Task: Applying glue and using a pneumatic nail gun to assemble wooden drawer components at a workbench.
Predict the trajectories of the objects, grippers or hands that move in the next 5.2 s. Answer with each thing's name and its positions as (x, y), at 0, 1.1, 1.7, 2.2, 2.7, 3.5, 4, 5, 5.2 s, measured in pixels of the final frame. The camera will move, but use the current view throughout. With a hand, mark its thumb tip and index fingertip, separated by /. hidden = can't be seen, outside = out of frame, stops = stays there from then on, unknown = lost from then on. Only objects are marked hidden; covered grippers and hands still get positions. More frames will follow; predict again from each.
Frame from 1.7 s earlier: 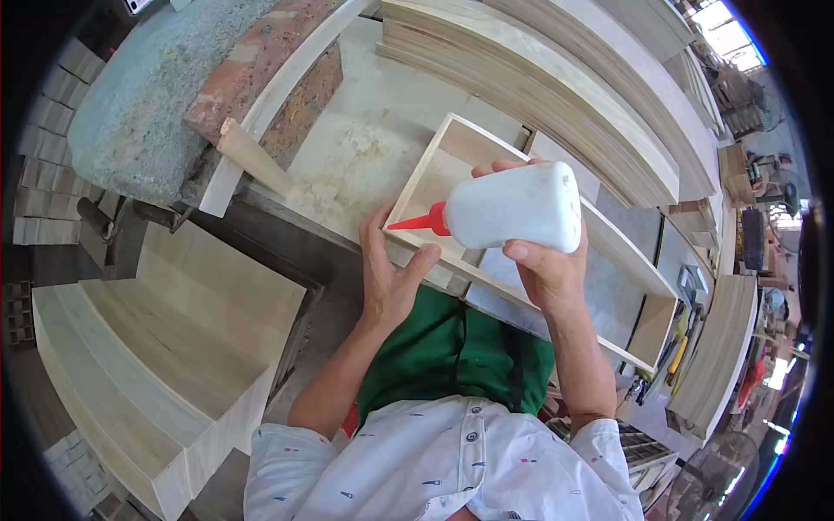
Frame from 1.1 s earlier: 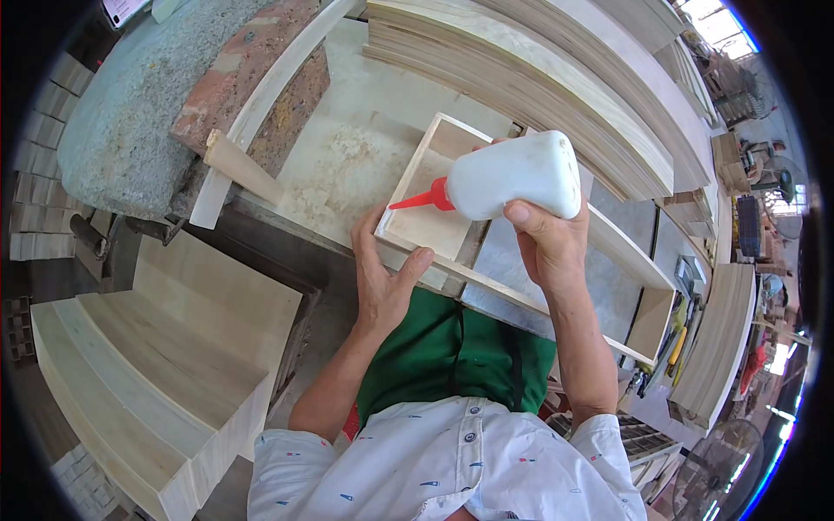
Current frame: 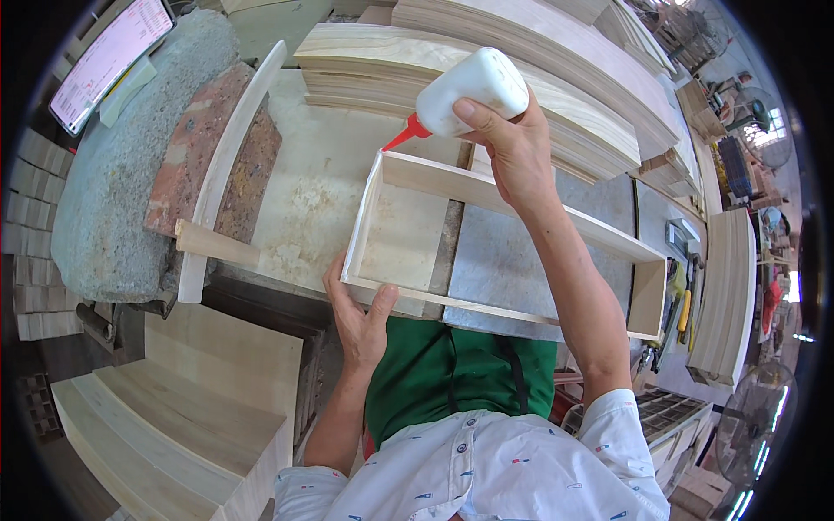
white glue bottle with red nozzle: (465, 95) (623, 184) (681, 241) (701, 269) (707, 286) (700, 356) (558, 256) (563, 286) (594, 297)
rectangular wooden drawer frame: hidden (521, 266) (514, 263) (519, 258) (521, 257) (515, 250) (511, 253) (514, 251) (519, 253)
right hand: (459, 103)/(478, 73) (626, 191)/(632, 168) (684, 246)/(690, 230) (704, 272)/(710, 264) (711, 286)/(715, 281) (705, 360)/(705, 351) (565, 281)/(573, 223) (549, 311)/(580, 250) (583, 321)/(614, 268)

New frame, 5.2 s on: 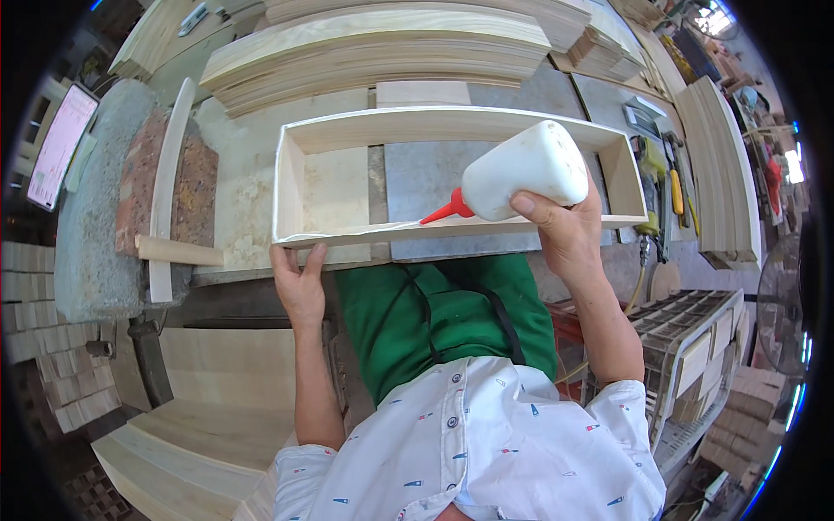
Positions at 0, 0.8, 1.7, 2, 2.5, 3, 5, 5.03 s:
white glue bottle with red nozzle: (517, 173) (644, 219) (700, 247) (720, 256) (622, 73) (560, 95) (572, 89) (572, 89)
left hand: (321, 245)/(294, 227) (303, 248)/(279, 229) (293, 248)/(274, 233) (295, 246)/(273, 230) (335, 242)/(309, 223) (329, 247)/(296, 227) (285, 265)/(257, 243) (280, 270)/(252, 249)
right hand: (509, 200)/(533, 139) (634, 235)/(656, 200) (700, 255)/(710, 242) (731, 266)/(728, 250) (623, 91)/(628, 69) (565, 90)/(559, 83) (623, 243)/(624, 225) (631, 240)/(633, 223)

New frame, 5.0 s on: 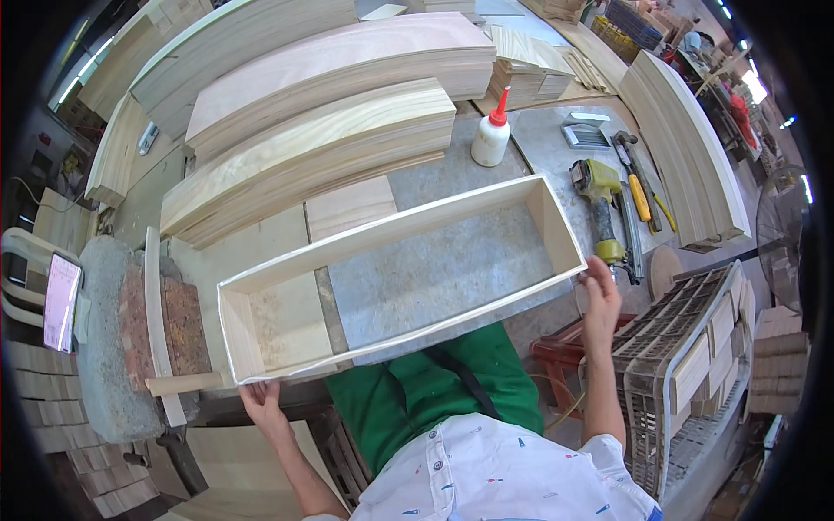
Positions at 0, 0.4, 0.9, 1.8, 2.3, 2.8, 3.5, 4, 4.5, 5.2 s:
rectangular wooden drawer frame: (404, 276) (413, 298) stops
narrow pale wood-grain board: (302, 129) (302, 129) (301, 141) (441, 263) (424, 243) (297, 125) (327, 130) stops
wide pinkish plywood panel: (332, 56) (332, 56) (332, 56) (332, 56) (332, 56) (332, 56) (332, 56) (346, 55) (414, 117) (436, 258)
left hand: (268, 385)/(242, 369) (191, 310)/(173, 290) (176, 211)/(157, 215) (218, 355)/(199, 336) (199, 346)/(180, 324) (156, 222)/(149, 214) (178, 152)/(163, 147) (190, 127)/(184, 142) (133, 257)/(124, 240) (213, 354)/(196, 338)
right hand: (592, 276)/(592, 256) (523, 128)/(515, 116) (444, 107)/(454, 112) (581, 239)/(576, 239) (587, 213)/(581, 212) (447, 97)/(451, 100) (491, 33)/(495, 35) (484, 38)/(488, 42) (575, 120)/(570, 116) (565, 245)/(564, 243)

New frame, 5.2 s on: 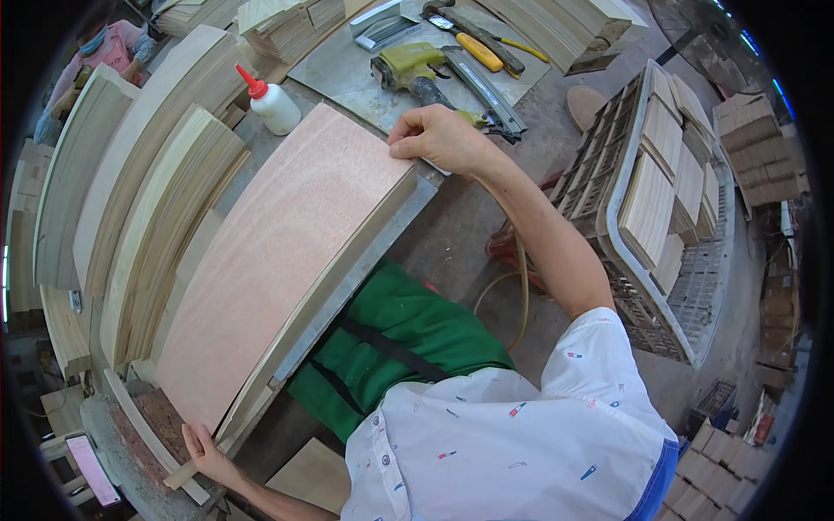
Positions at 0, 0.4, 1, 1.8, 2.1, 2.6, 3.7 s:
left hand: (197, 428)/(183, 423) (197, 427)/(184, 423) (200, 429)/(187, 425) (190, 413)/(164, 412) (188, 415)/(178, 419) (189, 414)/(181, 417) (388, 212)/(384, 175)
right hand: (393, 151)/(394, 149) (396, 150)/(397, 148) (396, 151)/(398, 147) (388, 155)/(390, 153) (386, 162)/(396, 161) (389, 159)/(397, 158) (395, 161)/(404, 162)

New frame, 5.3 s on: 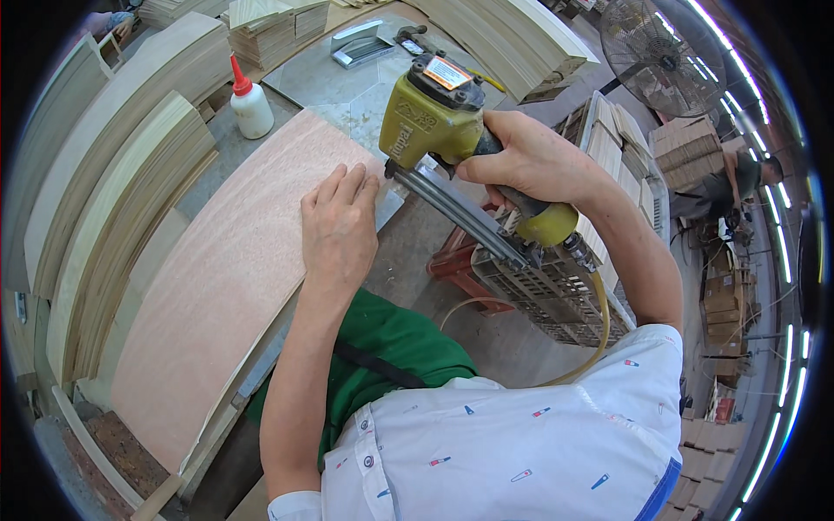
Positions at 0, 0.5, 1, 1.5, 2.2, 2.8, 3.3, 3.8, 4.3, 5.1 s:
wide pinkish plywood panel: hidden (234, 297) (208, 321) (194, 319) (201, 319) (195, 328) (193, 328) (188, 337) (194, 379) (165, 383)
olive-green pneumatic nail gun: (463, 146) (475, 147) (481, 133) (485, 129) (488, 128) (487, 127) (486, 130) (201, 284) (146, 455) (153, 426)
right hand: (469, 171)/(477, 164) (475, 157)/(466, 145) (489, 136)/(481, 125) (491, 138)/(482, 124) (492, 135)/(487, 125) (491, 136)/(485, 127) (486, 137)/(481, 128) (213, 349)/(213, 308) (174, 486)/(162, 461) (185, 470)/(168, 440)

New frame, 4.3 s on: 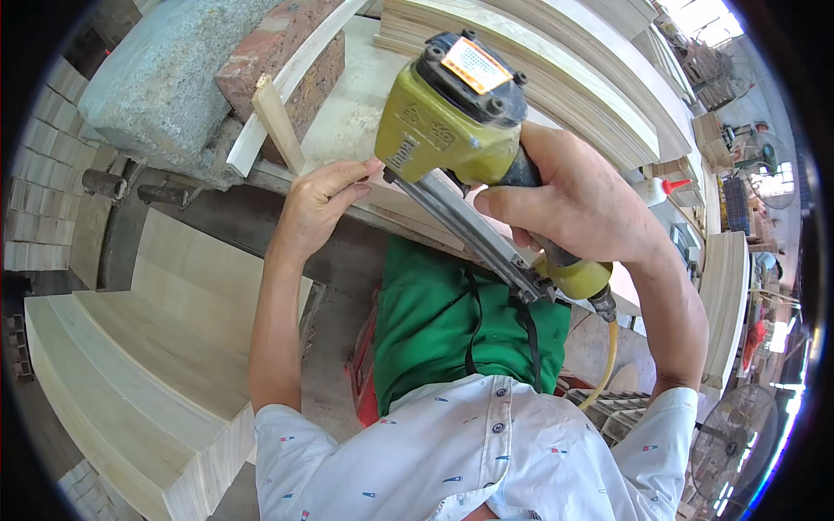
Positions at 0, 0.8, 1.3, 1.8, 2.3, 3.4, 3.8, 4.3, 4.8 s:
wide pinkish plywood panel: (456, 189) (432, 150) (464, 166) (455, 164) (455, 164) (477, 184) (493, 202) (488, 197) (494, 211)
olive-green pneumatic nail gun: (476, 150) (548, 185) (581, 226) (575, 225) (590, 233) (654, 290) (686, 327) (678, 323) (692, 321)
left hand: (362, 191)/(374, 164) (358, 190)/(365, 165) (356, 187)/(366, 159) (353, 187)/(363, 160) (354, 186)/(362, 158) (327, 183)/(331, 156) (312, 179)/(316, 152) (312, 177)/(314, 150) (342, 238)/(335, 214)
right hand: (489, 205)/(496, 183) (558, 241)/(561, 213) (583, 276)/(584, 249) (576, 275)/(578, 249) (601, 285)/(600, 254) (649, 331)/(645, 311) (672, 353)/(672, 348) (667, 353)/(668, 344) (683, 324)/(686, 325)

